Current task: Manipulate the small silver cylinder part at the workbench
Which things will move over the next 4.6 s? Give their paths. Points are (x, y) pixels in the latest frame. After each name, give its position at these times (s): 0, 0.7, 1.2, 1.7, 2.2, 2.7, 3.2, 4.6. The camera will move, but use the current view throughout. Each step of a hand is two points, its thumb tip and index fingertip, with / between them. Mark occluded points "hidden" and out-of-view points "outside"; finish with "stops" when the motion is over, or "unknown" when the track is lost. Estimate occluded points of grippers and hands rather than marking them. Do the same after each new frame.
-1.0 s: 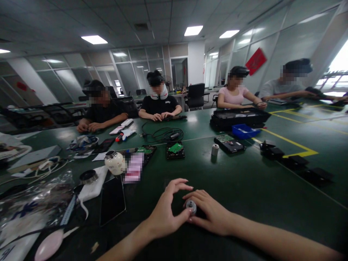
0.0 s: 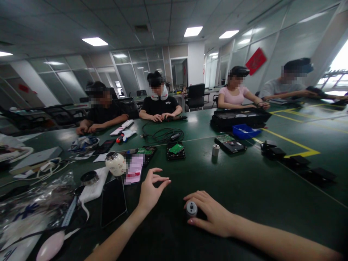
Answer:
left hand: (169, 181)/(168, 179) (192, 212)/(191, 189) (165, 177)/(162, 175) (168, 181)/(165, 179) (192, 207)/(193, 204) (192, 208)/(191, 203) (164, 181)/(157, 172) (185, 197)/(184, 193)

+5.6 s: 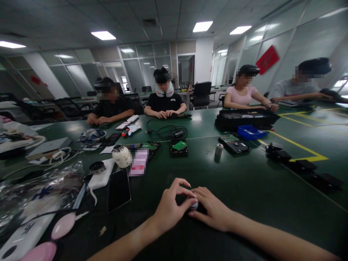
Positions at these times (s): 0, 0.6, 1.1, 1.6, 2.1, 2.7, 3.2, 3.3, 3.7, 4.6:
small silver cylindrical motor: (194, 204) (207, 208) stops
left hand: (195, 198)/(193, 193) (210, 206)/(210, 199) (208, 207)/(212, 201) (211, 208)/(214, 201) (211, 205)/(209, 200) (181, 182)/(178, 177) (212, 207)/(205, 200) (211, 205)/(203, 199) (212, 206)/(208, 200) (208, 207)/(210, 201)
right hand: (190, 217)/(187, 202) (204, 219)/(200, 207) (205, 218)/(203, 208) stops

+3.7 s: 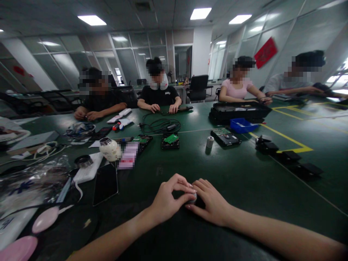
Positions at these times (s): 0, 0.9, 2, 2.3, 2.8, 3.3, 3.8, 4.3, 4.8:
left hand: (195, 196)/(192, 190) (192, 197)/(194, 190) (180, 178)/(178, 176) (194, 195)/(189, 187) (192, 197)/(195, 186) (184, 180)/(181, 177) (163, 170)/(159, 164) (194, 198)/(191, 191) (190, 195)/(194, 191)

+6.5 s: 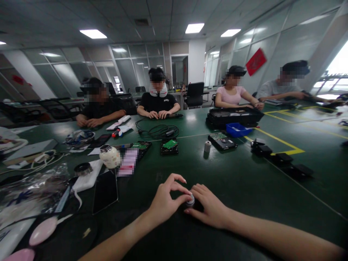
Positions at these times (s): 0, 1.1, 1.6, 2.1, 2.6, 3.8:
left hand: (191, 197)/(190, 193) (162, 170)/(157, 165) (174, 179)/(173, 174) (190, 198)/(194, 191) (190, 198)/(190, 193) (178, 183)/(176, 180)

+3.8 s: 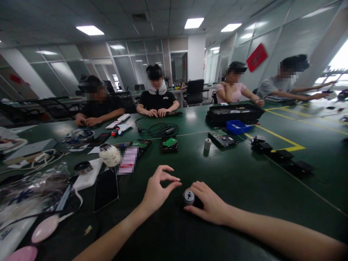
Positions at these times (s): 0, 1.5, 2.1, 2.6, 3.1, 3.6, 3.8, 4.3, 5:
left hand: (178, 181)/(176, 178) (164, 166)/(159, 166) (176, 179)/(172, 175) (191, 195)/(184, 190) (188, 201)/(194, 186) (190, 198)/(190, 188) (191, 196)/(187, 188) (164, 173)/(161, 168) (191, 196)/(188, 190)

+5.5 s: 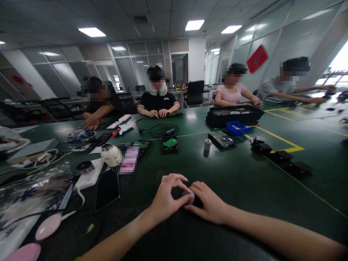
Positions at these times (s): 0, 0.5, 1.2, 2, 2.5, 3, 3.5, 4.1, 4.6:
small silver cylindrical motor: (189, 197) (189, 198) (190, 197) (190, 198) (189, 197) (185, 187) stops
left hand: (191, 196)/(188, 187) (168, 170)/(165, 168) (187, 193)/(185, 188) (190, 192)/(183, 186) (189, 191)/(187, 188) (183, 185)/(185, 179) (185, 184)/(181, 176) (183, 178)/(182, 174) (170, 170)/(168, 163)
right hand: (186, 208)/(189, 201) (187, 209)/(186, 197) (186, 209)/(188, 199) (187, 209)/(187, 199) (186, 209)/(187, 199) (183, 197)/(184, 190) (182, 193)/(184, 188) (180, 194)/(183, 188) (181, 193)/(179, 185)

